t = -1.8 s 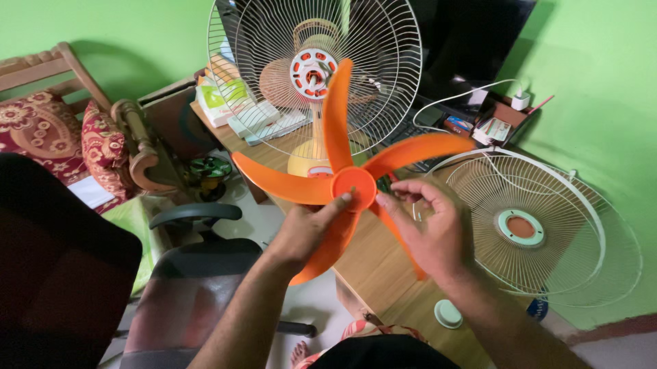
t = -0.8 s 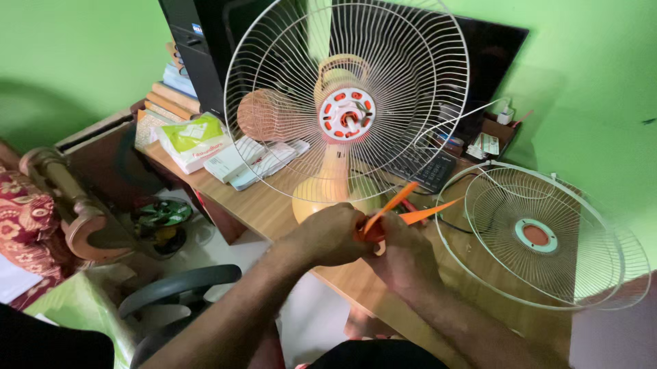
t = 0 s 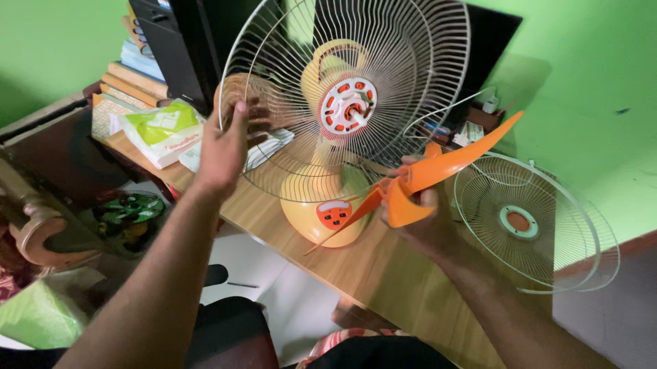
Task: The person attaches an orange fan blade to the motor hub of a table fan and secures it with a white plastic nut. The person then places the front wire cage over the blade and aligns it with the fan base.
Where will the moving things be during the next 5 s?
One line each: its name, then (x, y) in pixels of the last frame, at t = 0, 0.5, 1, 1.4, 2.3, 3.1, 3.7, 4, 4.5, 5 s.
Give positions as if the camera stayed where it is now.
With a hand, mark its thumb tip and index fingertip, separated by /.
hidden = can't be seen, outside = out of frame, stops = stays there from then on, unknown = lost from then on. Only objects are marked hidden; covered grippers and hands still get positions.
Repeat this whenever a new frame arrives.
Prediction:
orange fan blade: (398, 187) (418, 170) (399, 168) (398, 153) (397, 147) (396, 150) (405, 149) (397, 154) (399, 157) (402, 159)
yellow table fan with rear wire guard: (347, 107) (357, 107) (368, 114) (381, 116) (384, 117) (380, 121) stops
left hand: (243, 102)/(258, 99) (218, 46)/(287, 79) (332, 67)/(357, 81) (348, 100)/(346, 72) (350, 104)/(347, 68) (344, 109)/(337, 72) (346, 109)/(341, 71) (348, 116)/(345, 73) (345, 114)/(346, 73) (346, 115)/(349, 92)
right hand: (384, 204)/(405, 165) (401, 195)/(424, 155) (385, 181)/(410, 152) (388, 168)/(416, 127) (388, 164)/(411, 127) (384, 165)/(413, 126) (391, 156)/(405, 140) (407, 151)/(398, 151) (433, 142)/(400, 150) (438, 142)/(397, 151)

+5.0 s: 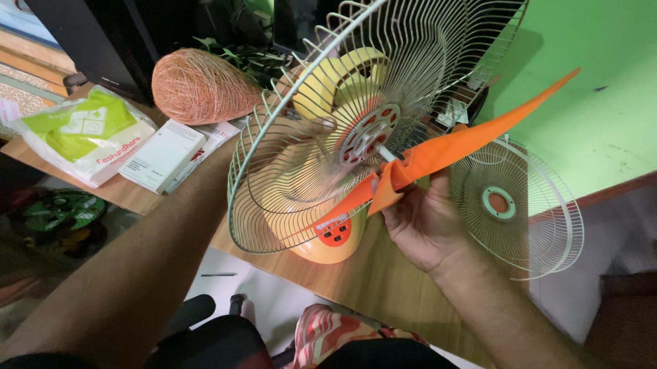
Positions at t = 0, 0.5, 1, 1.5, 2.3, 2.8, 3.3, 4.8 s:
orange fan blade: (398, 172) (394, 171) (392, 169) (384, 177) (378, 153) (379, 150) (371, 146) (366, 141)
yellow table fan with rear wire guard: (369, 135) (367, 135) (354, 134) (361, 121) (349, 130) (357, 133) (414, 155) (414, 155)
left hand: (328, 124)/(325, 88) (329, 127)/(319, 74) (306, 122)/(293, 73) (89, 206)/(64, 205) (207, 125)/(228, 116) (214, 130)/(228, 115) (265, 173)/(146, 119) (369, 159)/(343, 135)
right hand: (439, 153)/(391, 163) (436, 147)/(393, 162) (429, 154)/(379, 173) (388, 208)/(433, 171) (361, 174)/(398, 137) (360, 167)/(401, 136) (371, 137)/(372, 150) (370, 155)/(357, 140)

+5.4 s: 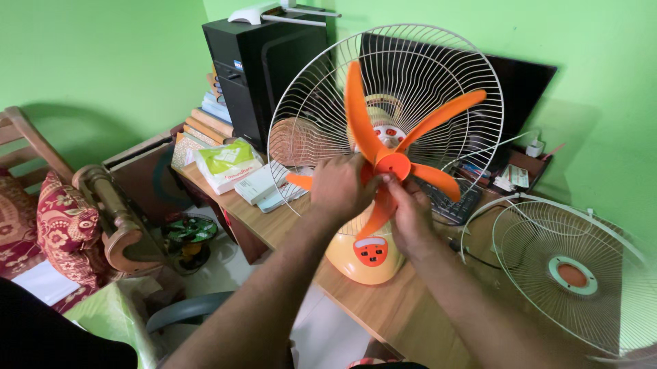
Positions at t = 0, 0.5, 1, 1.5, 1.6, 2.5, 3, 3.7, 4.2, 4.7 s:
left hand: (385, 176)/(367, 163) (390, 177)/(372, 167) (386, 165)/(383, 138) (391, 172)/(369, 158) (390, 170)/(371, 160) (392, 173)/(377, 146) (386, 158)/(344, 136) (386, 170)/(379, 152) (385, 171)/(375, 162) (382, 173)/(371, 160)
right hand: (392, 177)/(385, 169) (402, 180)/(416, 163) (396, 172)/(390, 167) (396, 170)/(390, 164) (396, 170)/(389, 163) (400, 173)/(397, 160) (396, 169)/(393, 161) (469, 140)/(491, 133) (496, 115)/(505, 112) (394, 171)/(391, 165)

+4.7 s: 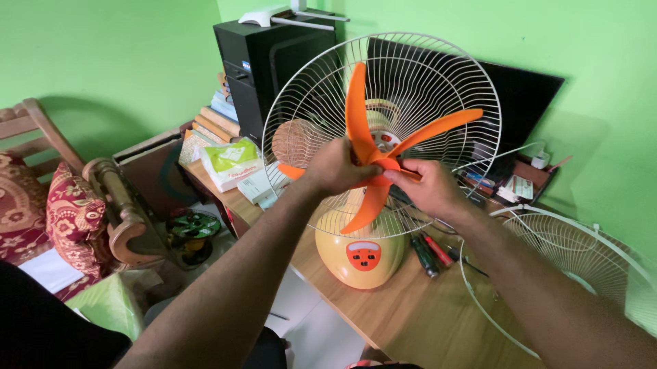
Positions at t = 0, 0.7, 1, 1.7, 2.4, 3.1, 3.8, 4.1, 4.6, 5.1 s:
left hand: (375, 175)/(366, 161) (374, 174)/(353, 167) (376, 169)/(361, 163) (375, 171)/(360, 160) (375, 168)/(365, 161) (377, 172)/(363, 157) (373, 175)/(355, 168) (380, 170)/(363, 165) (380, 172)/(365, 166) (369, 184)/(343, 178)
right hand: (388, 174)/(386, 167) (387, 168)/(380, 175) (382, 173)/(377, 174) (393, 169)/(392, 156) (386, 169)/(382, 167) (393, 169)/(390, 156) (389, 170)/(388, 161) (387, 172)/(385, 165) (390, 172)/(398, 154) (388, 172)/(389, 163)

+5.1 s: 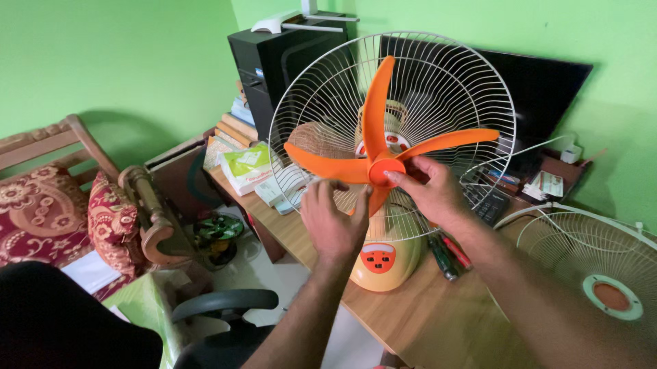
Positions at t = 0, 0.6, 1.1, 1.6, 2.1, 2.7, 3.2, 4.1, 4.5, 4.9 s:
left hand: (370, 190)/(343, 185) (373, 177)/(365, 176) (375, 178)/(359, 173) (365, 186)/(350, 194) (383, 180)/(373, 175) (385, 179)/(373, 170) (374, 181)/(358, 160) (378, 181)/(374, 166) (370, 178)/(366, 156) (373, 181)/(350, 172)
right hand: (392, 176)/(393, 167) (386, 178)/(384, 169) (395, 176)/(403, 154) (392, 177)/(400, 163) (391, 179)/(393, 174) (403, 173)/(411, 155) (403, 177)/(400, 170) (400, 180)/(403, 168) (401, 183)/(398, 181) (399, 183)/(392, 181)

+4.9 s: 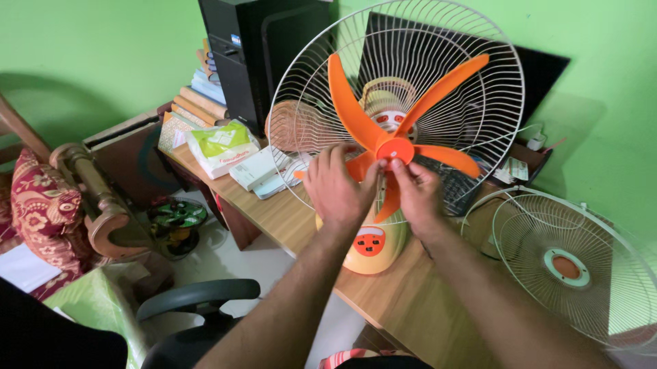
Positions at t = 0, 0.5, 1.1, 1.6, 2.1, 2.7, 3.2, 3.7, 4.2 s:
left hand: (378, 160)/(354, 151) (383, 150)/(371, 146) (387, 151)/(375, 138) (381, 161)/(354, 148) (383, 155)/(372, 147) (384, 155)/(372, 142) (380, 176)/(351, 168) (389, 160)/(371, 151) (393, 160)/(374, 150)
right hand: (397, 163)/(388, 161) (411, 157)/(418, 160) (402, 157)/(403, 143) (400, 158)/(398, 149) (411, 159)/(416, 161) (400, 153)/(399, 140) (401, 155)/(399, 146) (399, 158)/(397, 152) (402, 162)/(415, 136)

